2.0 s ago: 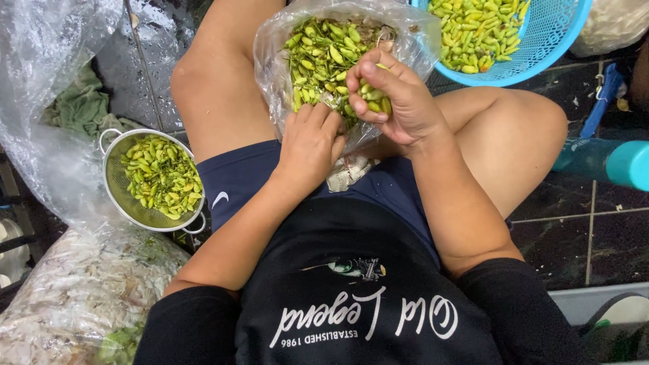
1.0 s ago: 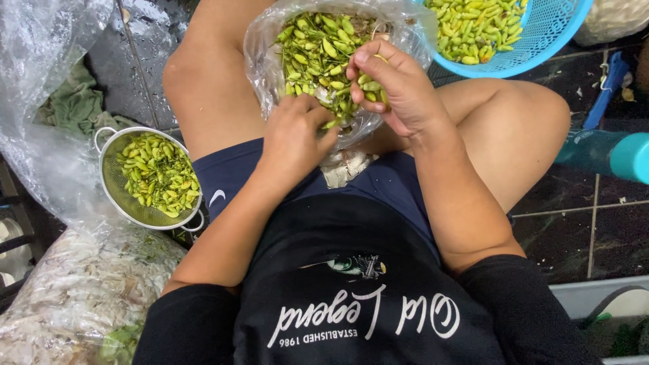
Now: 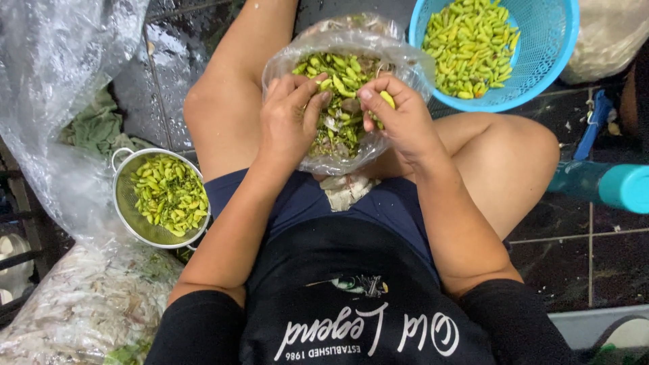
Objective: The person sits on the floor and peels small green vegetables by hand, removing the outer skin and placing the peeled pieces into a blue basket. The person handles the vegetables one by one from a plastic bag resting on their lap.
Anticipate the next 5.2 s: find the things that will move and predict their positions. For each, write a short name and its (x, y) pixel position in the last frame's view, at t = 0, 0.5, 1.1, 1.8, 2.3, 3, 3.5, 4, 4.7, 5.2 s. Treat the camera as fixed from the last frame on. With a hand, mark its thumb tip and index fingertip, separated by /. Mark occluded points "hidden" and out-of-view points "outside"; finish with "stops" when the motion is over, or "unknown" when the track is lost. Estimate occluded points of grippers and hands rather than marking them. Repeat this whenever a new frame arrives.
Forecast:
handful of green chilies: (381, 107) (372, 108) (372, 124) (387, 116) (365, 121) (478, 24) hidden hidden hidden hidden
handful of green chilies: hidden hidden hidden hidden hidden hidden hidden hidden (345, 92) (363, 91)
left hand: (325, 93)/(327, 77) (335, 106)/(328, 67) (357, 131)/(359, 103) (330, 137)/(320, 142) (332, 135)/(330, 133) (340, 117)/(334, 106) (319, 117)/(308, 111) (354, 97)/(340, 91) (339, 90)/(337, 86) (330, 104)/(331, 105)
right hand: (365, 91)/(362, 91) (350, 97)/(344, 86) (360, 102)/(348, 106) (378, 85)/(370, 91) (344, 119)/(338, 116) (458, 7)/(460, 13) (463, 33)/(464, 27) (378, 72)/(374, 65) (348, 96)/(345, 88) (366, 90)/(365, 84)

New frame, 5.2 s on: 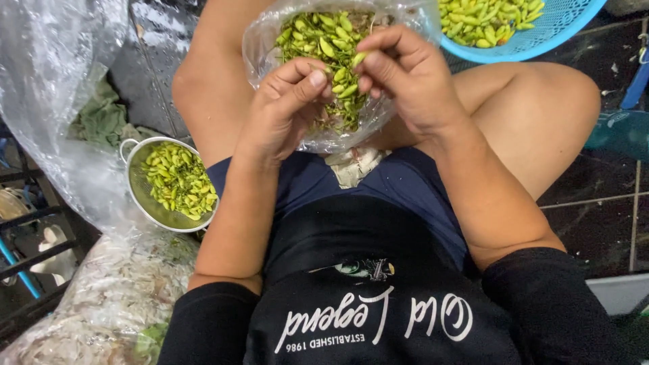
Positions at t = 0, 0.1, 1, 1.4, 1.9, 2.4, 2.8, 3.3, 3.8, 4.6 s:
handful of green chilies: (361, 59) (383, 39) (357, 71) (361, 72) (387, 59) (389, 65) (358, 94) (366, 77) (371, 66) (397, 49)
left hand: (322, 80)/(323, 81) (331, 90)/(328, 83) (348, 82)/(338, 62) (343, 83)/(344, 92) (337, 83)/(326, 84) (322, 81)/(317, 54) (336, 86)/(322, 42) (331, 78)/(335, 77) (326, 83)/(331, 79) (366, 72)/(363, 61)
right hand: (365, 58)/(363, 50) (383, 42)/(382, 34) (361, 65)/(362, 59) (365, 69)/(366, 61) (383, 62)/(379, 44) (375, 59)/(373, 45) (348, 76)/(342, 78) (344, 81)/(349, 73) (361, 67)/(359, 57) (381, 42)/(376, 33)

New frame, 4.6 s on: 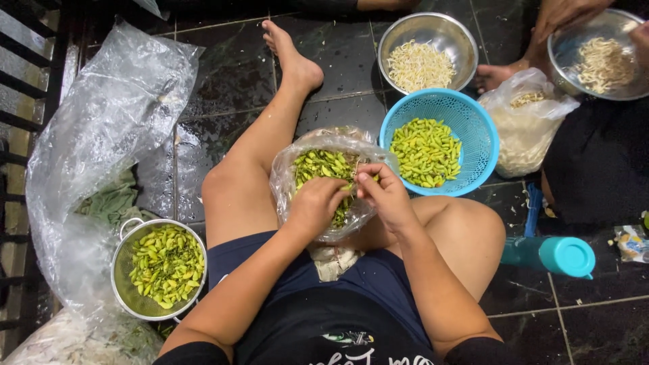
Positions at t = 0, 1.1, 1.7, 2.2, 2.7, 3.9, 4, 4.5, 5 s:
handful of green chilies: (371, 180) (361, 197) (365, 177) (366, 170) (362, 180) (374, 235) (376, 235) (358, 232) (348, 218)
left hand: (350, 192)/(348, 185) (345, 201)/(349, 205) (334, 188)/(339, 182) (337, 170)/(334, 174) (340, 176)/(338, 175) (351, 260)/(338, 247) (348, 254)/(335, 244) (327, 236)/(321, 234) (317, 224)/(316, 226)
right hand: (361, 175)/(358, 169) (348, 200)/(348, 195) (366, 162)/(361, 160) (354, 165)/(351, 165) (347, 172)/(343, 165) (355, 229)/(353, 225) (357, 229)/(355, 225) (342, 229)/(339, 224) (329, 215)/(327, 213)

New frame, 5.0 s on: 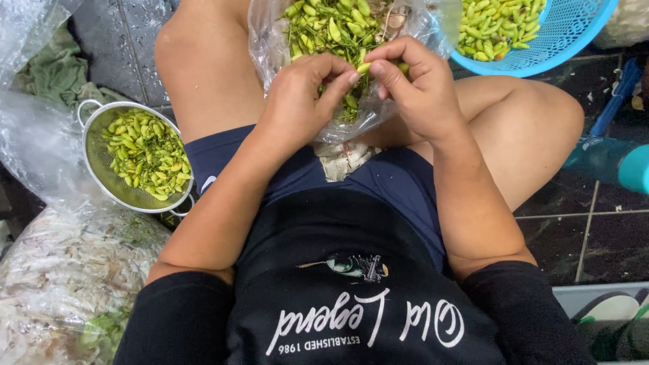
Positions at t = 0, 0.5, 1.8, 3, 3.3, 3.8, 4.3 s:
handful of green chilies: (398, 69) (396, 71) (375, 84) (408, 59) (388, 74) (416, 61) (393, 74)
left hand: (355, 76)/(352, 80) (351, 98)/(357, 100) (340, 79)/(341, 78) (345, 81)/(349, 77) (362, 72)/(356, 76) (359, 83)/(355, 80) (346, 78)/(342, 84)
right hand: (373, 63)/(369, 61) (396, 60)/(391, 50) (355, 90)/(353, 81) (386, 61)/(389, 56) (362, 80)/(370, 70) (396, 53)/(387, 42) (366, 82)/(365, 63)

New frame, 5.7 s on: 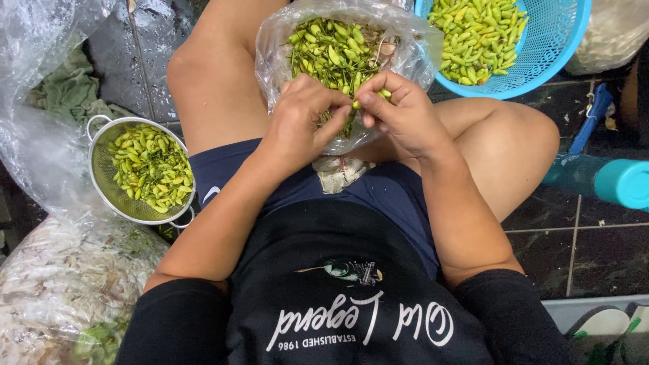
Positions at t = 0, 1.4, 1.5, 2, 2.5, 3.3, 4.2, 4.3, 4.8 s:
handful of green chilies: (380, 97) (390, 113) (383, 108) (384, 109) (382, 105) (375, 104) (376, 109) (372, 114) (390, 107)
left hand: (350, 110)/(349, 107) (341, 120)/(339, 112) (343, 116)/(341, 107) (346, 120)/(348, 92) (348, 129)/(342, 128) (350, 103)/(355, 109) (358, 117)/(348, 112) (369, 111)/(362, 88) (345, 126)/(339, 130)
right hand: (359, 96)/(360, 98) (362, 114)/(359, 105) (357, 113)/(353, 97) (365, 106)/(362, 104) (384, 96)/(372, 90) (353, 113)/(352, 95) (372, 86)/(364, 94) (379, 77)/(352, 95) (383, 81)/(378, 92)

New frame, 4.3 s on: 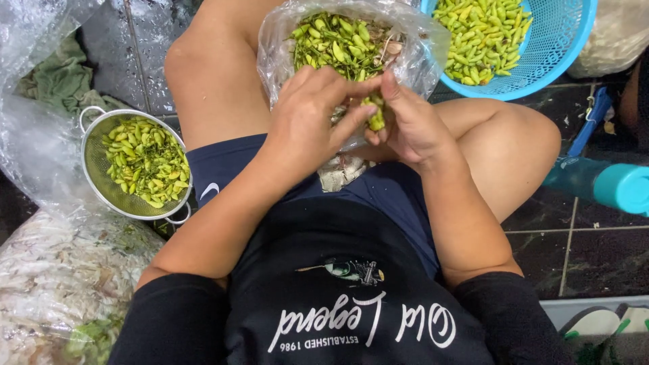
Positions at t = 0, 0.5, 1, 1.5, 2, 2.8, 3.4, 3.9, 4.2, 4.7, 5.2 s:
handful of green chilies: (375, 113) (394, 106) (391, 107) (373, 113) (392, 105) (412, 93) (430, 83) (393, 93) (399, 90) (409, 79) (415, 74)
left hand: (373, 110)/(366, 86) (346, 124)/(339, 128) (335, 128)/(336, 122) (344, 124)/(338, 90) (341, 121)/(335, 132) (345, 121)/(341, 129) (338, 105)/(338, 114) (360, 98)/(353, 95) (354, 96)/(360, 93) (366, 109)/(371, 115) (340, 81)/(340, 83)
right hand: (384, 75)/(355, 93) (387, 80)/(382, 90) (382, 84)/(377, 89) (351, 119)/(345, 105) (391, 89)/(381, 85) (395, 139)/(386, 144) (399, 79)/(390, 68) (368, 91)/(363, 88) (373, 89)/(370, 87) (400, 74)/(395, 71) (409, 63)/(413, 53)

